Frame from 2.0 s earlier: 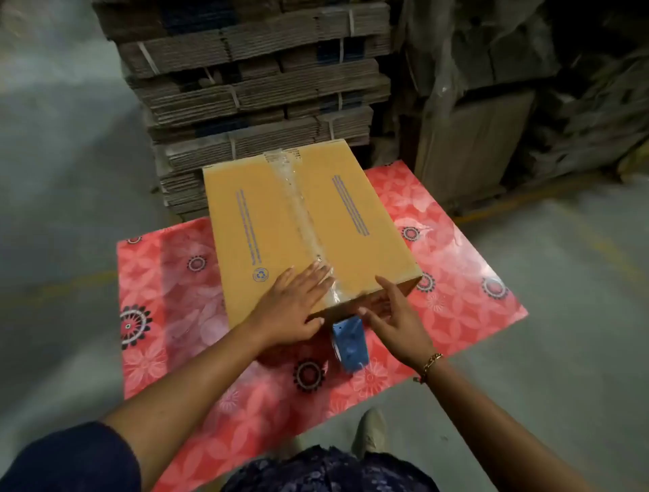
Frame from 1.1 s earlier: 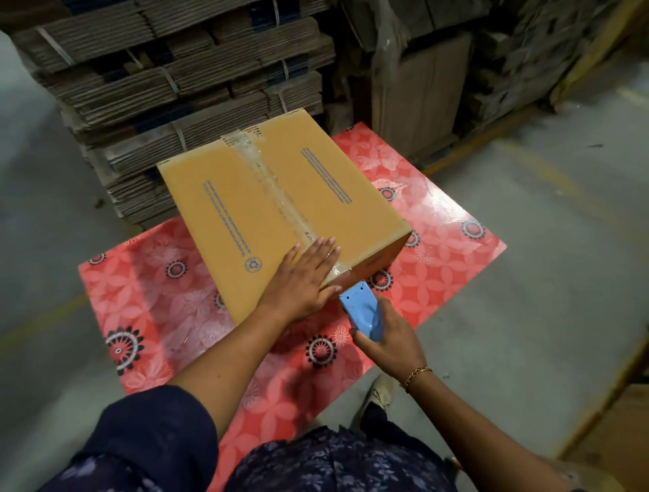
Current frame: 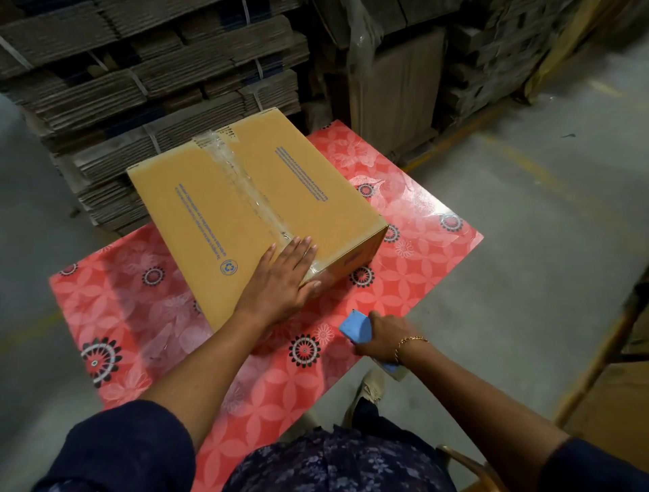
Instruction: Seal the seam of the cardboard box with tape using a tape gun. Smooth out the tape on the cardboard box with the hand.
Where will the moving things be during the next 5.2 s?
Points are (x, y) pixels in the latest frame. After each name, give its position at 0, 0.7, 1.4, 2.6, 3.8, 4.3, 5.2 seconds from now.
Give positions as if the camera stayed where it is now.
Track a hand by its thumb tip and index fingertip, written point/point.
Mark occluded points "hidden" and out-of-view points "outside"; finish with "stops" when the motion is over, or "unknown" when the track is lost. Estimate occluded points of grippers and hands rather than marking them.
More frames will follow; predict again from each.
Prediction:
blue tape gun with tape roll: (363, 331) (331, 333) (336, 332) stops
left hand: (315, 279)/(310, 244) (315, 281)/(310, 244) (311, 283)/(319, 258) (303, 291)/(305, 285) (306, 290)/(293, 242) (324, 272)/(299, 236) (315, 291)/(300, 236)
right hand: (355, 347)/(371, 329) (337, 326)/(339, 313) (332, 281)/(331, 282) (326, 277)/(327, 279) (342, 263)/(331, 232) (342, 269)/(329, 215) (323, 275)/(308, 225)

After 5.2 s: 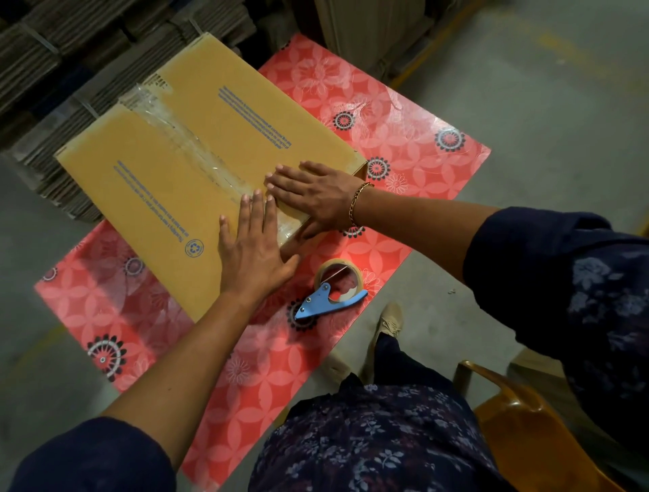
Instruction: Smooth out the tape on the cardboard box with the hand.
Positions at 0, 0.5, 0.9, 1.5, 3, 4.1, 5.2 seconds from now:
brown cardboard box: (208, 165) (208, 165) (208, 165) (208, 165) (208, 165) (211, 171) (88, 259)
left hand: (296, 257)/(266, 199) (296, 241)/(264, 206) (283, 259)/(261, 201) (285, 255)/(263, 208) (280, 260)/(256, 208) (185, 264)/(185, 281) (93, 353)/(101, 363)
right hand: (299, 240)/(273, 183) (303, 234)/(271, 185) (308, 230)/(270, 183) (293, 233)/(271, 190) (306, 218)/(270, 190) (306, 154)/(325, 149) (214, 219)/(243, 211)

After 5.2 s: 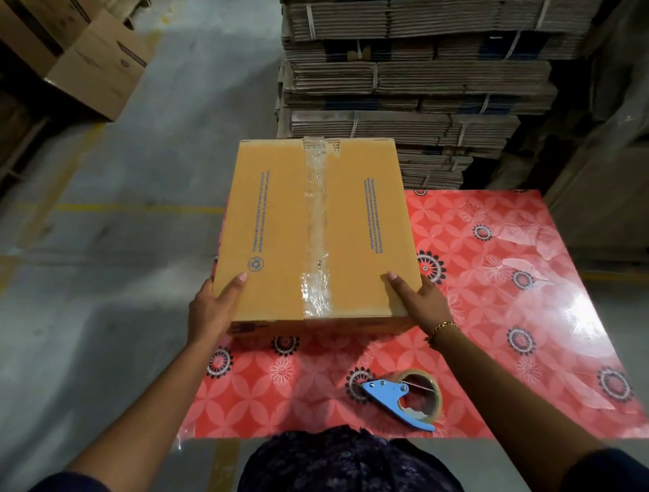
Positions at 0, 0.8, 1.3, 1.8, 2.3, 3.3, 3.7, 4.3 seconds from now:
blue tape gun with tape roll: (406, 399) (409, 400) (463, 325) (557, 249) (573, 235) (502, 184) (499, 187) (467, 194)
left hand: (241, 273)/(230, 279) (396, 370)/(395, 364) (468, 337)/(490, 354) (556, 255)/(603, 242) (576, 249)/(596, 252) (460, 181)/(546, 205) (489, 194)/(511, 205) (445, 190)/(493, 203)
right hand: (390, 271)/(402, 278) (427, 407)/(439, 408) (501, 294)/(495, 279) outside/(614, 360) (603, 333)/(591, 357) (548, 303)/(500, 305) (524, 271)/(522, 292) (492, 301)/(485, 316)

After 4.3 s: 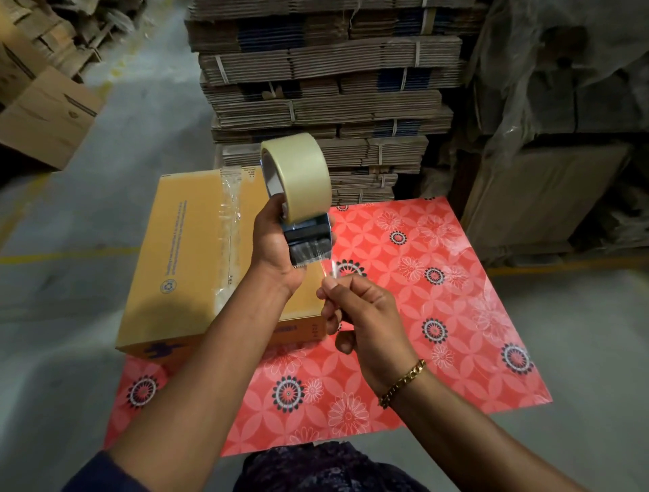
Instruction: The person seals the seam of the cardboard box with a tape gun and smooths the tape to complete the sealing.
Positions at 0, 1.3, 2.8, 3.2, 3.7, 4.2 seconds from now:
blue tape gun with tape roll: (300, 198) (297, 272) stops
left hand: (293, 197)/(326, 204) (287, 333)/(289, 319) (303, 330)/(294, 308) (304, 329)/(303, 326) (305, 321)/(302, 325) (310, 316)/(300, 321)
right hand: (325, 283)/(321, 297) (310, 325)/(311, 338) (327, 322)/(324, 320) (328, 321)/(326, 320) (331, 318)/(327, 319) (318, 314)/(322, 317)

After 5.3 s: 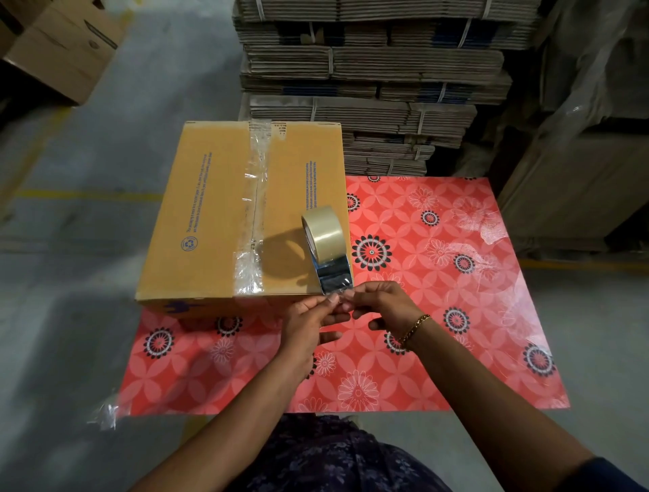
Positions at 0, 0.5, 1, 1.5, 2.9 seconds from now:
blue tape gun with tape roll: (327, 248) (327, 248) (327, 248) (325, 241) (457, 255)
left hand: (335, 295)/(343, 297) (335, 298)/(340, 302) (317, 306)/(320, 325) (306, 247)/(311, 250) (357, 261)/(343, 231)
right hand: (344, 293)/(346, 301) (349, 291)/(355, 304) (372, 285)/(366, 282) (314, 272)/(339, 239) (452, 265)/(453, 272)

